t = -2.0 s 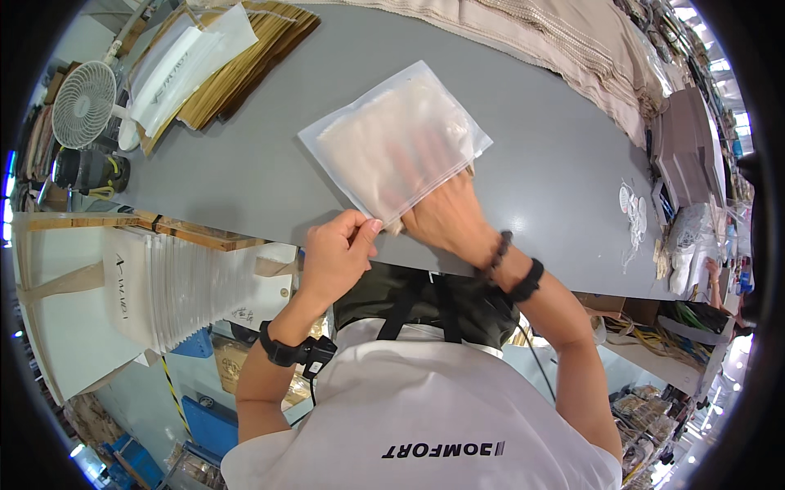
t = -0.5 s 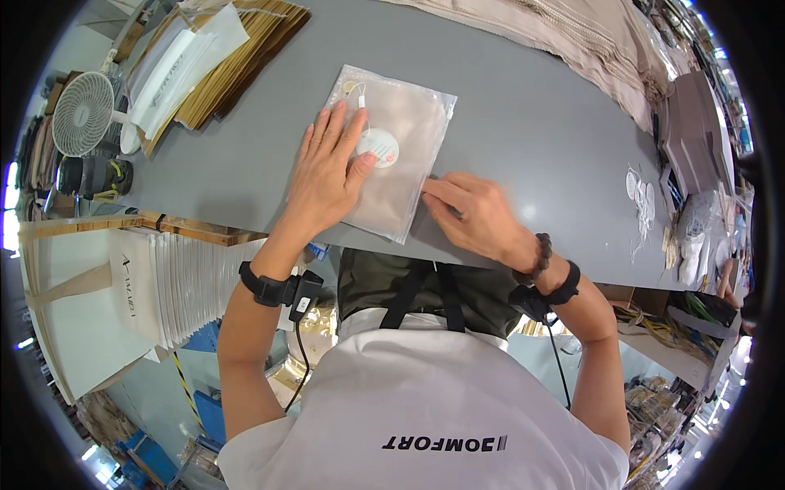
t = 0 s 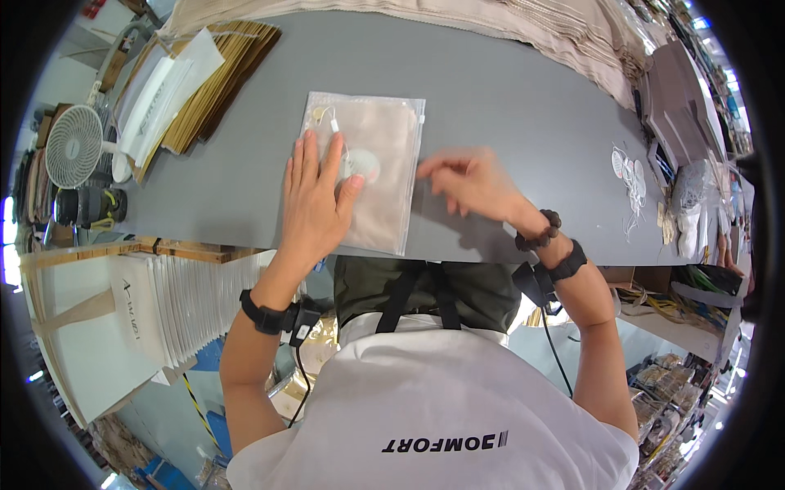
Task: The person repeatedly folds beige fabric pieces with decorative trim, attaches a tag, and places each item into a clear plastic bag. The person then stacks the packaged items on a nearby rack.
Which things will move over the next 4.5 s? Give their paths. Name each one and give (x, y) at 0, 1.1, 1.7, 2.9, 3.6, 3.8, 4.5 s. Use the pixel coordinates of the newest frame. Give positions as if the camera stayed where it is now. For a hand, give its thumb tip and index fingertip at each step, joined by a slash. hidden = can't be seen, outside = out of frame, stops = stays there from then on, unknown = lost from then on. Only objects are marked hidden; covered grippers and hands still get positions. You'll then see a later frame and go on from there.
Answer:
clear plastic bag with folded beige fabric: (364, 171) (354, 165) (329, 170) (397, 215) (376, 171) (374, 165) (330, 250)
left hand: (357, 177)/(336, 136) (389, 87)/(382, 83) (365, 165)/(369, 128) (380, 103)/(377, 94) (394, 164)/(388, 119) (404, 169)/(398, 116) (305, 258)/(308, 245)
right hand: (433, 183)/(419, 184) (406, 217)/(408, 226) (380, 173)/(386, 185) (399, 117)/(403, 130) (434, 219)/(432, 230) (430, 214)/(429, 227) (403, 306)/(406, 302)

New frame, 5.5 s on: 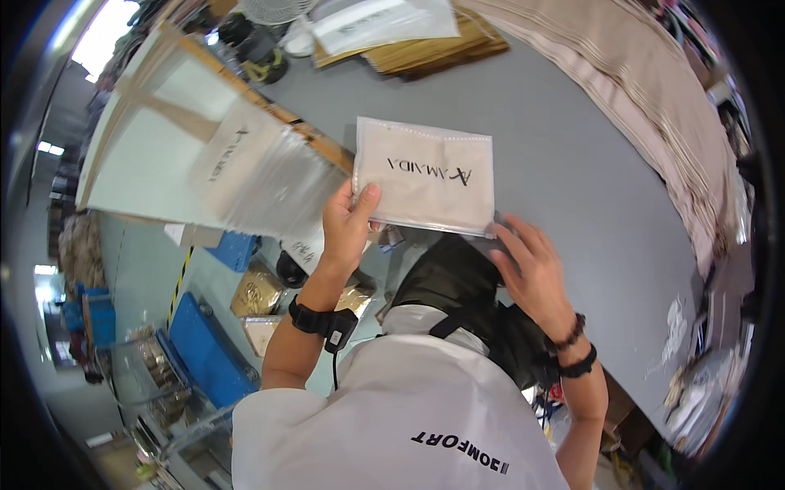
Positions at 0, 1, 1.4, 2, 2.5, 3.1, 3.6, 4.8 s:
clear plastic bag with folded beige fabric: (424, 175) (232, 150) (345, 245) stops
beige fabric piece with decorative trim: hidden hidden (655, 84) (660, 101) (684, 115) (678, 120) (641, 109) (620, 116)
left hand: (373, 186)/(379, 183) (221, 167)/(200, 160) (465, 104)/(473, 97) (620, 118)/(626, 118) (655, 81)/(653, 96) (575, 25)/(571, 21) (547, 33)/(536, 19) (251, 157)/(254, 146)
right hand: (497, 256)/(500, 231) (592, 260)/(591, 246) (663, 171)/(662, 169) (676, 140)/(675, 140) (681, 135)/(684, 131) (715, 289)/(724, 272) (713, 368)/(715, 365) (631, 266)/(632, 254)

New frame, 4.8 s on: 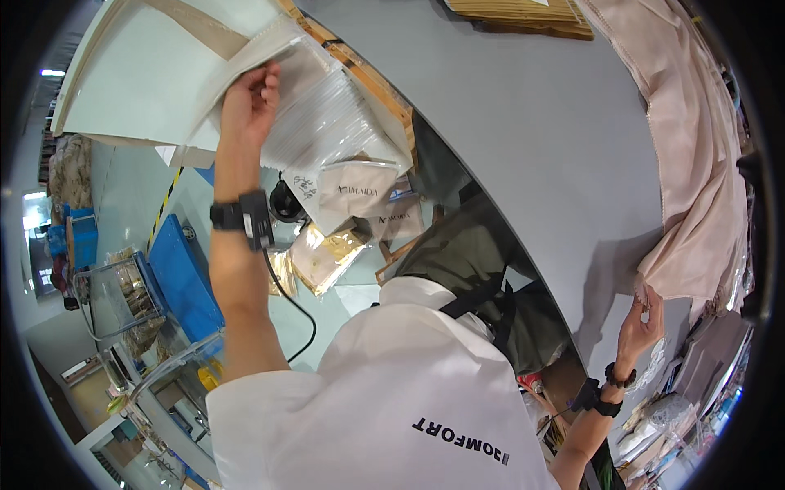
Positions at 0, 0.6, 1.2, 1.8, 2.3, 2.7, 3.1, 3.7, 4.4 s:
clear plastic bag with folded beige fabric: (356, 192) (356, 192) (356, 192) (356, 192) (356, 192) (361, 190) (359, 193) (370, 174) (380, 181)
beige fabric piece with decorative trim: (687, 159) (695, 154) (689, 163) (698, 173) (696, 187) (687, 187) (683, 193) (683, 195) (713, 220)
clear plastic bag with folded beige fabric: (245, 76) (262, 83) (258, 77) (255, 69) (261, 77) stops
left hand: (270, 74)/(276, 61) (266, 91)/(272, 82) (295, 108)/(251, 70) (292, 105)/(264, 51) (326, 160)/(332, 145) (364, 221)/(362, 181) (356, 214)/(362, 187) (377, 192)/(370, 169) (388, 177)/(396, 169)
right hand: (642, 294)/(647, 284) (634, 302)/(639, 291) (628, 305)/(632, 293) (623, 305)/(627, 291) (622, 306)/(625, 293) (618, 290)/(620, 284) (619, 292)/(622, 286) (619, 293)/(622, 285) (625, 309)/(632, 298)

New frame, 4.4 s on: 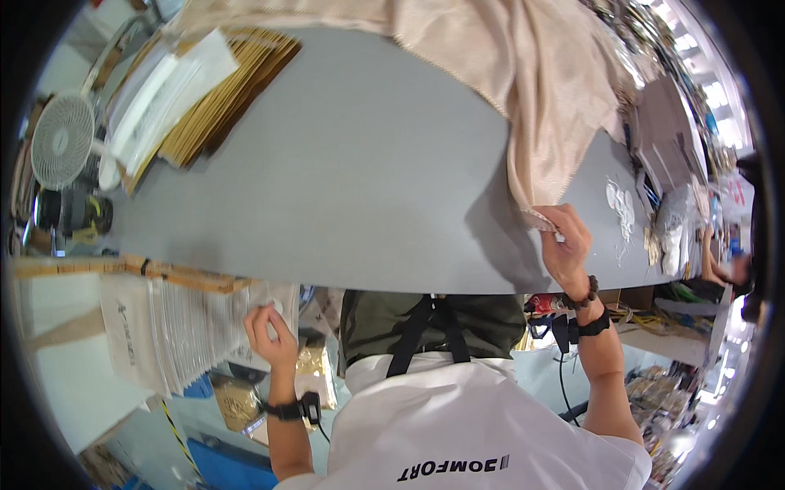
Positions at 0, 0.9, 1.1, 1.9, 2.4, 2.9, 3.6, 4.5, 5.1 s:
beige fabric piece with decorative trim: (540, 73) (502, 46) (478, 46) (503, 68) (577, 155) (490, 135) (489, 218) (455, 135) (456, 174)
left hand: (271, 314)/(269, 304) outside (237, 2)/(247, 1) (509, 121)/(508, 119) (311, 170)/(322, 132) outside (93, 269)/(109, 246) (275, 40)/(254, 55) (221, 198)/(225, 184)
right hand: (542, 221)/(538, 210) (688, 261)/(687, 253) (683, 259)/(682, 256) (545, 126)/(533, 88) (743, 218)/(741, 207) (703, 102)/(699, 108) (660, 272)/(656, 267) (637, 101)/(631, 106) (602, 240)/(604, 236)

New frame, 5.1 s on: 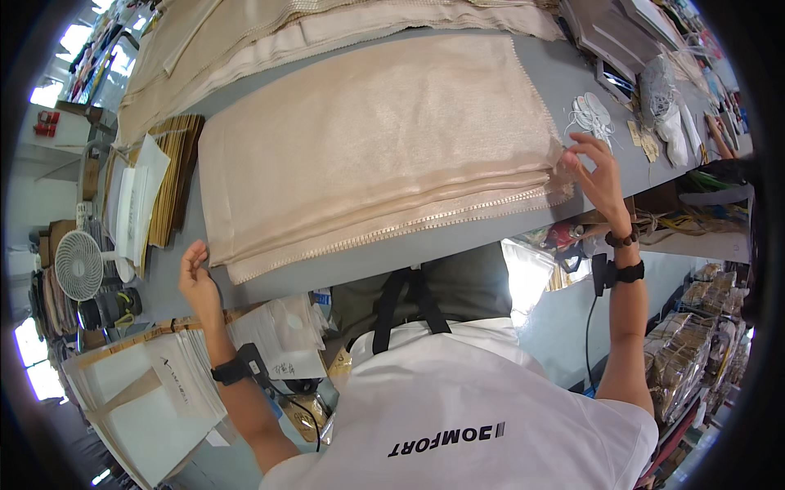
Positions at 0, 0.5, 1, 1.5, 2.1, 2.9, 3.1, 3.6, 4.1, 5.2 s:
beige fabric piece with decorative trim: (380, 153) (368, 152) (384, 160) (383, 158) (385, 173) (390, 206) (390, 207) (436, 188) (451, 173) (376, 199)
left hand: (204, 255)/(203, 244) (181, 237)/(177, 229) (217, 246)/(201, 219) (202, 224)/(199, 204) (192, 242)/(197, 230) (233, 276)/(224, 259) (226, 268)/(214, 264) (355, 176)/(342, 157) (472, 189)/(463, 175) (328, 202)/(315, 196)
right hand: (566, 156)/(570, 150) (317, 245)/(310, 252) (573, 124)/(550, 118) (539, 134)/(533, 110) (578, 138)/(564, 133) (546, 197)/(542, 182) (551, 192)/(552, 177) (537, 178)/(565, 175) (554, 155)/(553, 141) (393, 215)/(385, 199)

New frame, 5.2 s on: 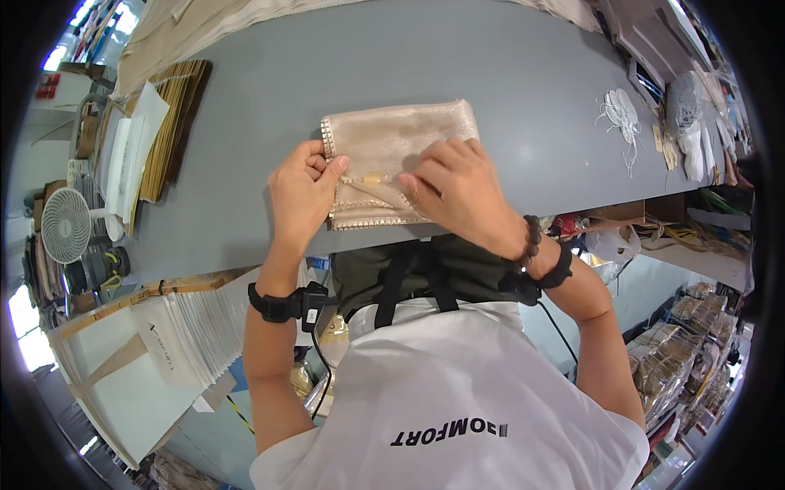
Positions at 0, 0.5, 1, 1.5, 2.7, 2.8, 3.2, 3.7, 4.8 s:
beige fabric piece with decorative trim: (392, 162) (395, 164) (424, 163) (447, 146) (434, 151) (433, 152) (435, 134) stops
round white tag with string: hidden hidden hidden (620, 106) (518, 129) (500, 134) (500, 134) (483, 139) (484, 145)
left hand: (341, 160)/(327, 152) (348, 171)/(347, 140) (359, 169)/(359, 131) (384, 154)/(380, 118) (392, 154)/(364, 108) (392, 155)/(361, 108) (390, 177)/(382, 161) (399, 194)/(393, 181) (394, 171)/(392, 164)
right hand: (413, 181)/(407, 162) (419, 185)/(411, 164) (498, 116)/(507, 101) (619, 104)/(625, 110) (429, 132)/(426, 125) (404, 126)/(405, 122) (410, 157)/(411, 154) (416, 190)/(415, 185) (432, 191)/(435, 180)

